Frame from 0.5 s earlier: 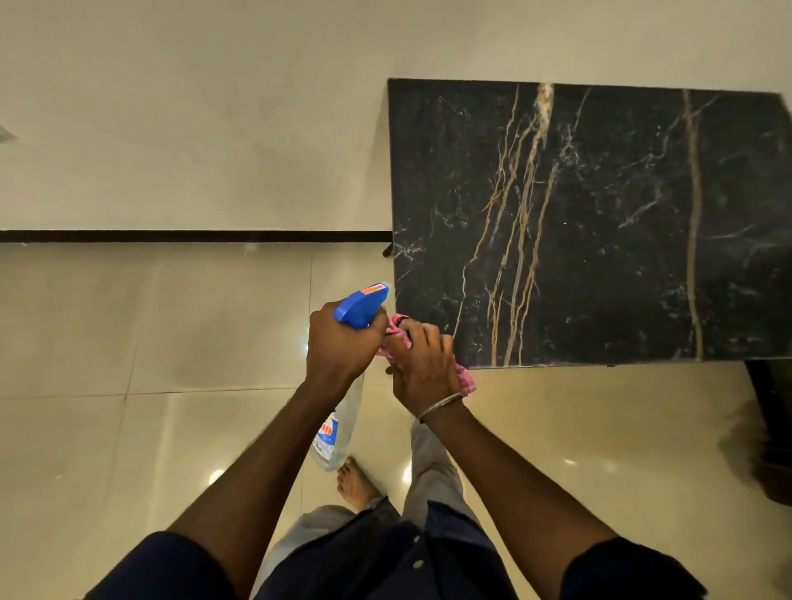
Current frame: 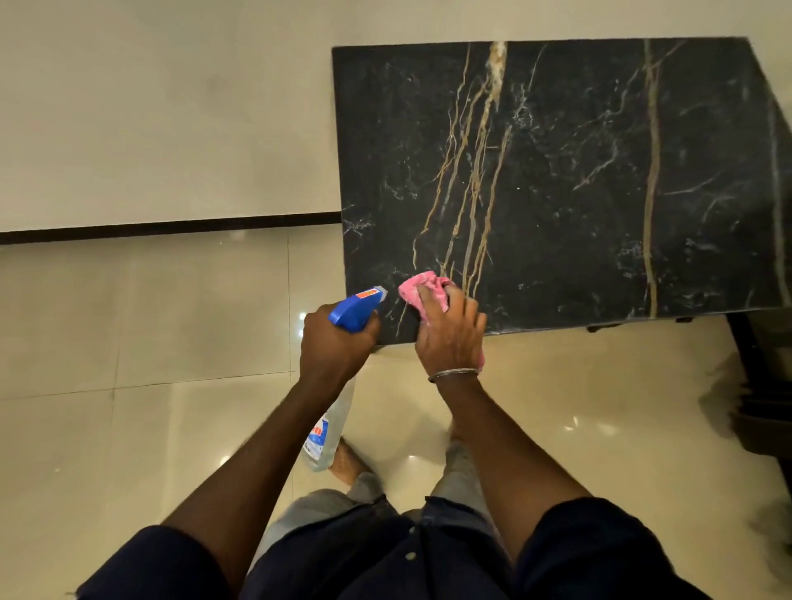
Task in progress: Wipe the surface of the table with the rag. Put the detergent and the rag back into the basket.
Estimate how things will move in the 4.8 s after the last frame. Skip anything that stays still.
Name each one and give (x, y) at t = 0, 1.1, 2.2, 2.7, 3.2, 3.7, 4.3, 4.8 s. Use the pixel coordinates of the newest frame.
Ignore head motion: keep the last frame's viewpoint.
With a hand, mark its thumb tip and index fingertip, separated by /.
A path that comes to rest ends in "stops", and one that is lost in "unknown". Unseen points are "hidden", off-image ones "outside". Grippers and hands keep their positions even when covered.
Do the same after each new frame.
spray bottle with blue nozzle: (339, 381) (465, 355) (703, 278) (639, 227) (498, 160) (470, 142) (682, 104) outside
pink checked rag: (437, 309) (475, 292) (785, 251) outside (577, 147) (488, 180) (711, 132) outside
left hand: (374, 314)/(363, 319) (499, 290)/(491, 298) (729, 229)/(716, 234) (670, 173)/(652, 179) (533, 104)/(516, 112) (491, 82)/(475, 82) (694, 48)/(678, 67) outside
right hand: (425, 323)/(428, 286) (457, 306)/(468, 286) (772, 265)/(780, 235) (786, 223)/outside (562, 150)/(565, 131) (447, 185)/(441, 172) (703, 148)/(698, 122) outside

